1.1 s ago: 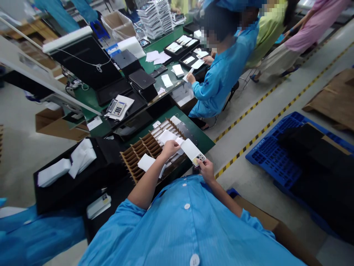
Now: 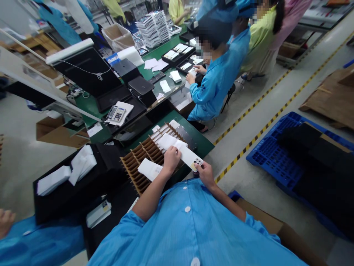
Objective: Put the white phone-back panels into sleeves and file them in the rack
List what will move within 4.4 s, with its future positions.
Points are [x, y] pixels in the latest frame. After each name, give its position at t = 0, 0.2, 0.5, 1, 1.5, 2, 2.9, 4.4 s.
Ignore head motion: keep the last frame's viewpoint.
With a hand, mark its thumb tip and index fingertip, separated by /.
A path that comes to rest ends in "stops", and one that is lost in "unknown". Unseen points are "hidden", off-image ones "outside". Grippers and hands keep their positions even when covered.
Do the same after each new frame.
white phone-back panel: [191, 158] [191, 159] [191, 159] [190, 155] [201, 165] hidden hidden hidden
white protective sleeve: [170, 143] [171, 143] [171, 143] [179, 144] [201, 156] [205, 160] [147, 172] [123, 183]
left hand: [178, 151]/[179, 154] [178, 151]/[179, 154] [179, 152]/[180, 155] [185, 160]/[184, 164] [221, 179]/[224, 175] [200, 179]/[199, 181] [160, 190]/[162, 192] [156, 192]/[159, 192]
right hand: [193, 163]/[193, 163] [193, 163]/[192, 163] [193, 162]/[192, 162] [189, 163]/[187, 164] [197, 176]/[195, 166] [197, 174]/[199, 171] [163, 177]/[164, 176] [176, 153]/[178, 141]

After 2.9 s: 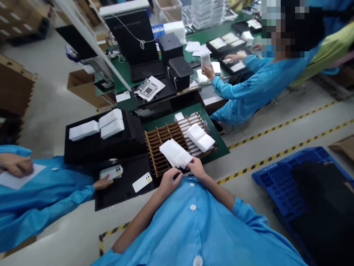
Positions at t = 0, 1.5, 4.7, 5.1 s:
white protective sleeve: [180, 154] [159, 156] stops
white protective sleeve: hidden [196, 140] [171, 146] [161, 170]
left hand: [182, 174]/[182, 176] [175, 174]/[177, 175] [166, 159]/[169, 155] [162, 164]/[163, 162]
right hand: [185, 163]/[185, 162] [201, 145]/[205, 135] [180, 157]/[177, 158] [172, 173]/[174, 164]

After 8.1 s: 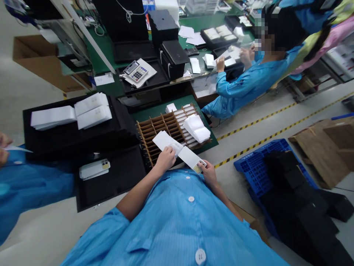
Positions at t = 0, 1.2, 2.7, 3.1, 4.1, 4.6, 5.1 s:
white phone-back panel: [191, 160] [187, 157] [181, 155] [185, 151] hidden hidden hidden
white protective sleeve: [168, 144] [167, 143] [172, 146] [176, 141] hidden hidden [182, 128]
left hand: [174, 156]/[175, 157] [171, 153]/[173, 155] [181, 159]/[179, 158] [182, 155]/[184, 154] unknown
right hand: [198, 163]/[197, 162] [193, 160]/[191, 159] [182, 163]/[184, 152] [184, 159]/[187, 146] unknown

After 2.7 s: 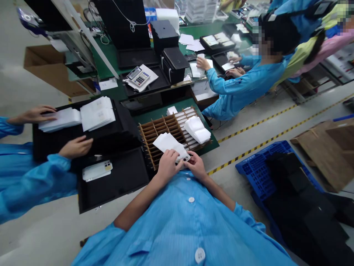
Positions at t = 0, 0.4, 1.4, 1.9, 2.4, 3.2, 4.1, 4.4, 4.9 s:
white protective sleeve: [174, 146] [177, 142] hidden hidden [182, 130] [184, 128] [184, 130] [181, 132] [182, 135]

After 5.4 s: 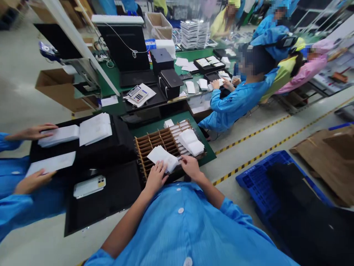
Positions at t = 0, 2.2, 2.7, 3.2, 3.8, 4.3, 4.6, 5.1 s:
white protective sleeve: [165, 158] [155, 153] stops
white phone-back panel: [90, 185] hidden [128, 168] [185, 165] [184, 166] [180, 165] [178, 166] [176, 166]
right hand: [182, 159]/[180, 155] [171, 168]/[171, 166] [152, 182]/[154, 173] [196, 174]/[197, 174] [191, 176]/[190, 173] [186, 173]/[185, 170] [185, 174]/[184, 171] [183, 173]/[183, 169]

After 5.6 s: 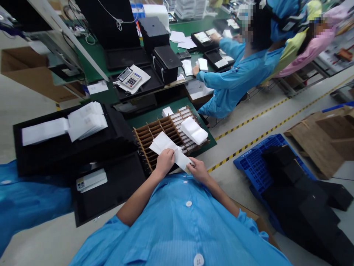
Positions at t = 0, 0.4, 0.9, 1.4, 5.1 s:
white protective sleeve: [166, 145] [174, 150] [169, 156] [166, 149] [173, 142]
pale blue-white phone-back panel: [91, 180] [91, 180] [91, 180] [91, 180] [169, 154]
left hand: [172, 155]/[174, 157] [178, 161]/[180, 163] [183, 169]/[186, 171] [163, 158]/[163, 154] unknown
right hand: [188, 165]/[184, 160] [184, 166]/[181, 157] [181, 166]/[181, 158] [178, 152]/[177, 146] [177, 162]/[178, 155]

